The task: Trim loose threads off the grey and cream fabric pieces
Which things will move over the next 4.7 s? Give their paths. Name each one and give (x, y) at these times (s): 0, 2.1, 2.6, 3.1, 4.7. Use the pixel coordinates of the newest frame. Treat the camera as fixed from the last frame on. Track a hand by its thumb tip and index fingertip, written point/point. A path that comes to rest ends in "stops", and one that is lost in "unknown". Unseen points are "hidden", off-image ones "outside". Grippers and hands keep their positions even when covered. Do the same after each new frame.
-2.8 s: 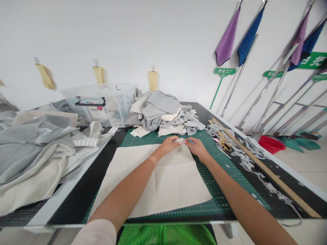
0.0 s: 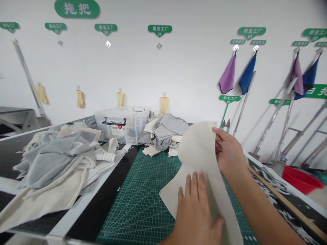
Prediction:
large rectangular cream fabric piece: (200, 170) (193, 168) (177, 163) (179, 159) (163, 153)
blue thread snips: (225, 128) (263, 140) (242, 177) hidden (225, 189)
left hand: (222, 220)/(203, 175) (156, 142)/(157, 140) (160, 136)/(164, 130) (163, 130)/(169, 125) (139, 104)/(135, 100)
right hand: (212, 128)/(223, 139) (252, 141)/(273, 156) (236, 168)/(248, 180) unknown

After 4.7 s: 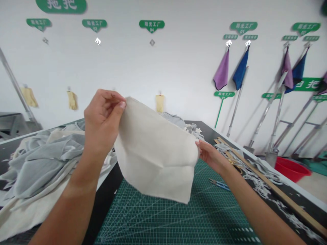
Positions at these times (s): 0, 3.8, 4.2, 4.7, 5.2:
large rectangular cream fabric piece: (157, 153) (176, 179) (174, 178) (174, 177) (173, 180)
left hand: (128, 103)/(123, 99) (135, 165)/(136, 165) (138, 165)/(140, 163) (170, 192)/(173, 180) (148, 190)/(148, 176)
right hand: (197, 143)/(194, 144) (209, 167)/(207, 166) (204, 165)/(201, 163) (178, 190)/(173, 178) (207, 183)/(208, 181)

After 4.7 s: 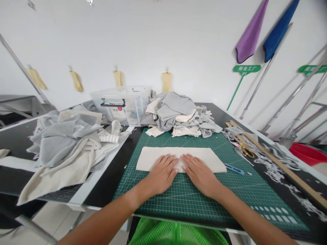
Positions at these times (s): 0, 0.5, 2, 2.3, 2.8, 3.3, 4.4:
large rectangular cream fabric piece: (181, 157) (180, 160) (178, 155) (160, 155) (166, 152) (181, 156) (154, 155)
left hand: (177, 171)/(180, 160) (155, 168)/(154, 155) (152, 168)/(154, 157) (151, 168)/(154, 157) (150, 167)/(154, 158) (180, 162)/(179, 150) unknown
right hand: (185, 170)/(180, 158) (217, 166)/(217, 163) (191, 152)/(197, 145) (169, 148)/(166, 136) (177, 143)/(178, 138) (199, 159)/(202, 153) (177, 154)/(170, 143)

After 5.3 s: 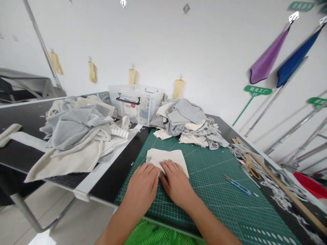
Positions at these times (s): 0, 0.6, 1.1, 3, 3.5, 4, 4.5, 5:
large rectangular cream fabric piece: (168, 159) (166, 159) (167, 158) hidden (86, 117) (91, 121) stops
small tapered cream fabric piece: (193, 140) (193, 140) (193, 140) (193, 140) (193, 140) (193, 139) (178, 155) (182, 150)
left hand: (158, 175)/(162, 174) (155, 175)/(158, 165) (157, 174)/(160, 166) unknown
right hand: (163, 174)/(160, 163) (175, 162)/(173, 150) (168, 169)/(163, 162) (172, 163)/(169, 166) (175, 161)/(172, 165) (203, 145)/(204, 141) (192, 156)/(192, 159) (196, 145)/(196, 152)

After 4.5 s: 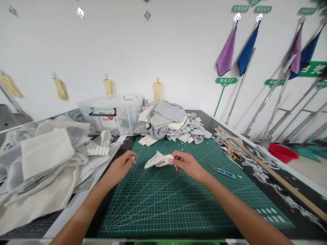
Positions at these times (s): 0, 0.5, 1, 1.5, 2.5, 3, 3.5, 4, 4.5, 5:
blue thread snips: (224, 172) (224, 172) (224, 172) (224, 172) (224, 172) (224, 172) (224, 172) (224, 171) (220, 173) (198, 160)
small tapered cream fabric piece: (159, 161) (163, 155) (169, 135) (169, 137) (185, 141) (179, 136) (177, 181) (174, 181) stops
left hand: (136, 158)/(138, 159) (155, 154)/(158, 150) (157, 136)/(162, 122) (161, 118)/(161, 126) (170, 123)/(173, 130) (165, 112)/(164, 116) (151, 182)/(159, 189) (165, 154)/(160, 156) (158, 152)/(160, 151) (160, 149)/(163, 148)
right hand: (172, 159)/(173, 162) (174, 147)/(175, 154) (188, 131)/(184, 131) (195, 123)/(195, 130) (204, 120)/(199, 129) (205, 117)/(201, 120) (221, 193)/(211, 189) (222, 170)/(224, 170) (215, 171)/(219, 170) unknown

